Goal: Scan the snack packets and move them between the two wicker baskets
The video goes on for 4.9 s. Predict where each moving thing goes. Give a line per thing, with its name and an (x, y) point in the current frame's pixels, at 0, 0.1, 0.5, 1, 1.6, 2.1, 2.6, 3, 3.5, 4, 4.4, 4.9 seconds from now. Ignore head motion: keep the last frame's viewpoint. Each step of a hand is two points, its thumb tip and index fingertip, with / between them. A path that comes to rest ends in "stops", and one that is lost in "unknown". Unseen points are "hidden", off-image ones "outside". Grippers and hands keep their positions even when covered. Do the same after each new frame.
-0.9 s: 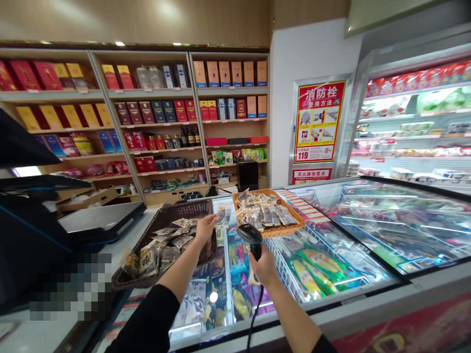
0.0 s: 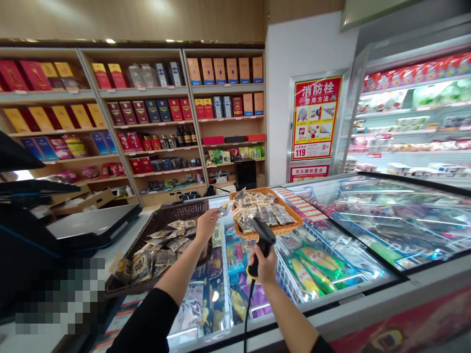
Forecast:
black and yellow barcode scanner: (261, 242) (271, 239) (274, 237) (238, 252) (240, 254) (240, 254) (222, 257) (251, 250) (280, 238) (262, 247) (241, 251) (242, 251)
small clear snack packet: (223, 208) (236, 198) (251, 203) hidden hidden hidden hidden hidden hidden hidden hidden hidden
small clear snack packet: hidden hidden hidden (191, 246) (194, 243) (196, 227) (194, 225) (200, 221) (260, 211) hidden hidden hidden
left hand: (221, 212)/(221, 210) (232, 207)/(234, 202) (250, 213)/(257, 205) (190, 243)/(188, 238) (199, 254)/(192, 227) (194, 230)/(193, 227) (194, 229)/(191, 229) (198, 223)/(196, 221) (267, 222)/(268, 212) (223, 227)/(224, 222) (198, 249)/(183, 247) (197, 251)/(193, 250)
right hand: (255, 245)/(257, 249) (263, 241)/(266, 246) (271, 238)/(271, 243) (235, 254)/(238, 255) (235, 257)/(239, 257) (233, 259)/(237, 259) (219, 271)/(221, 264) (245, 253)/(248, 254) (276, 237)/(276, 242) (257, 249)/(259, 250) (236, 254)/(239, 254) (237, 254)/(240, 255)

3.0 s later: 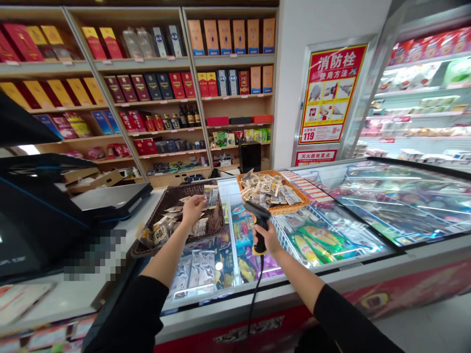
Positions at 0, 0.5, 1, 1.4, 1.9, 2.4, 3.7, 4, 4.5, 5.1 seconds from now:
black and yellow barcode scanner: (260, 223) (287, 214) (270, 221) (250, 224) (250, 225) (241, 225) (291, 212) (296, 214) (291, 211) (267, 217)
small clear snack packet: (210, 197) (268, 190) hidden hidden hidden hidden hidden hidden hidden hidden
small clear snack packet: hidden hidden hidden (202, 223) (205, 226) (204, 206) (261, 188) hidden hidden hidden
snack packet with yellow label: hidden hidden hidden (274, 228) (274, 228) (274, 228) (274, 228) (267, 209) (257, 181) hidden
left hand: (209, 199)/(207, 198) (274, 200)/(275, 191) (232, 203)/(233, 199) (209, 222)/(194, 220) (208, 224)/(204, 223) (209, 211)/(207, 208) (261, 199)/(264, 189) (270, 230)/(278, 223) (253, 183)/(252, 182) (207, 205)/(206, 202)
right hand: (255, 225)/(257, 226) (284, 213)/(282, 217) (266, 222)/(267, 223) (246, 226)/(248, 227) (247, 227)/(249, 227) (239, 237)/(239, 234) (289, 211)/(284, 217) (294, 212)/(289, 217) (289, 212)/(285, 217) (263, 219)/(264, 222)

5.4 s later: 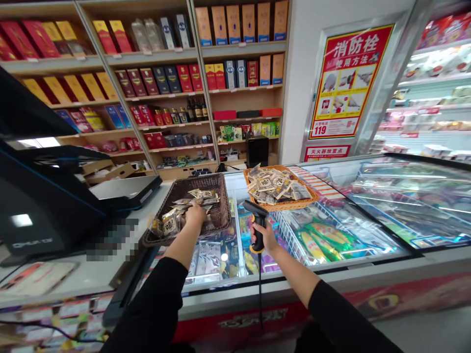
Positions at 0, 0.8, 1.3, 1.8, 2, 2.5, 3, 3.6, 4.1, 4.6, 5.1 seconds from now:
black and yellow barcode scanner: (258, 221) (252, 218) (246, 221) (291, 210) (292, 210) (265, 215) (249, 223) (251, 221) (243, 217) (263, 216) (291, 210)
small clear snack packet: (205, 209) (211, 195) (212, 197) (255, 168) (270, 181) hidden hidden hidden hidden hidden hidden
small clear snack packet: hidden hidden hidden hidden hidden hidden (210, 211) (209, 200) (216, 192) (217, 189) (268, 181)
left hand: (207, 215)/(195, 206) (211, 201)/(208, 195) (211, 201)/(209, 195) (250, 178)/(255, 172) (273, 188)/(281, 183) (213, 201)/(215, 198) (215, 212)/(215, 211) (211, 201)/(205, 200) (217, 199)/(216, 195) (217, 193)/(217, 190) (267, 186)/(274, 179)
right hand: (253, 225)/(256, 224) (248, 229)/(251, 228) (244, 231)/(245, 225) (290, 210)/(286, 215) (291, 210)/(285, 218) (262, 217)/(262, 219) (245, 224)/(246, 223) (246, 224)/(249, 225) (242, 230)/(243, 223) (258, 219)/(260, 222) (287, 209)/(284, 214)

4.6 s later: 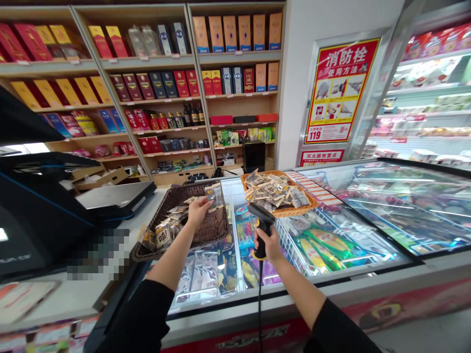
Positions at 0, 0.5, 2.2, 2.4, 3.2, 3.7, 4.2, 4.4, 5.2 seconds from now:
black and yellow barcode scanner: (263, 225) (291, 217) (257, 223) (258, 218) (252, 223) (294, 218) (268, 220) (251, 227) (262, 221)
small clear snack packet: (214, 196) (266, 187) hidden hidden hidden hidden hidden hidden hidden
small clear snack packet: hidden hidden hidden (220, 195) (226, 199) (268, 186) hidden hidden hidden
small clear snack packet: hidden hidden hidden hidden hidden hidden hidden (198, 216) (227, 198)
left hand: (215, 201)/(214, 198) (266, 193)/(273, 185) unknown
right hand: (257, 228)/(260, 231) (287, 217)/(284, 222) (252, 231)/(254, 230) (254, 230)/(255, 228) (254, 235)/(254, 230) (289, 217)/(287, 222) (263, 225)/(265, 225) (248, 230)/(251, 229) (256, 230)/(258, 229)

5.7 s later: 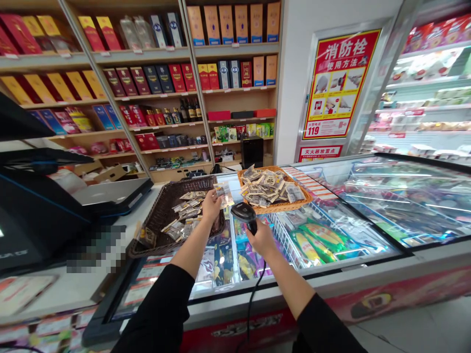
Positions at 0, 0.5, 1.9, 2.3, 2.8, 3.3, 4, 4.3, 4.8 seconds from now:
black and yellow barcode scanner: (247, 217) (249, 216) (250, 220) (247, 224) (232, 226) (245, 225) (281, 218) (281, 217) (249, 219)
small clear snack packet: hidden hidden (204, 224) (204, 222) (201, 204) (202, 203) (263, 185) hidden hidden
left hand: (223, 197)/(220, 190) (222, 197)/(218, 192) (211, 206)/(212, 204) (209, 220)/(203, 214) (201, 202)/(200, 202) (201, 200)/(202, 197) (263, 190)/(271, 187) (260, 190)/(268, 184) (196, 231)/(187, 230)
right hand: (247, 229)/(247, 225) (248, 228)/(249, 226) (246, 222)/(248, 220) (243, 227)/(243, 222) (234, 239)/(234, 232) (242, 232)/(245, 230) (275, 216)/(276, 221) (274, 215)/(276, 221) (244, 223)/(249, 224)

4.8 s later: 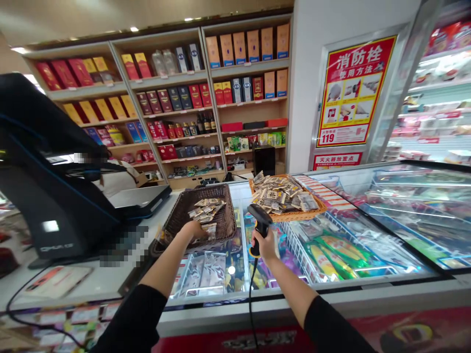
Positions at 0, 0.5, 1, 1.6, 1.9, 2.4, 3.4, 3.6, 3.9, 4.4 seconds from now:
black and yellow barcode scanner: (260, 226) (261, 225) (255, 225) (294, 222) (293, 223) (253, 226) (255, 227) stops
small clear snack packet: (208, 230) (218, 203) (228, 200) (260, 177) (275, 189) hidden hidden hidden hidden hidden
left hand: (209, 235)/(201, 234) (221, 204)/(219, 203) (231, 202)/(228, 195) (263, 193)/(268, 185) (284, 206)/(284, 195) (204, 223)/(197, 221) (206, 228)/(198, 230) (205, 227)/(198, 227) (206, 229)/(198, 228) (199, 216)/(197, 219)
right hand: (255, 229)/(260, 231) (256, 232)/(258, 233) (254, 236)/(255, 230) (284, 222)/(289, 227) (286, 221)/(289, 226) (249, 229)/(252, 230) stops

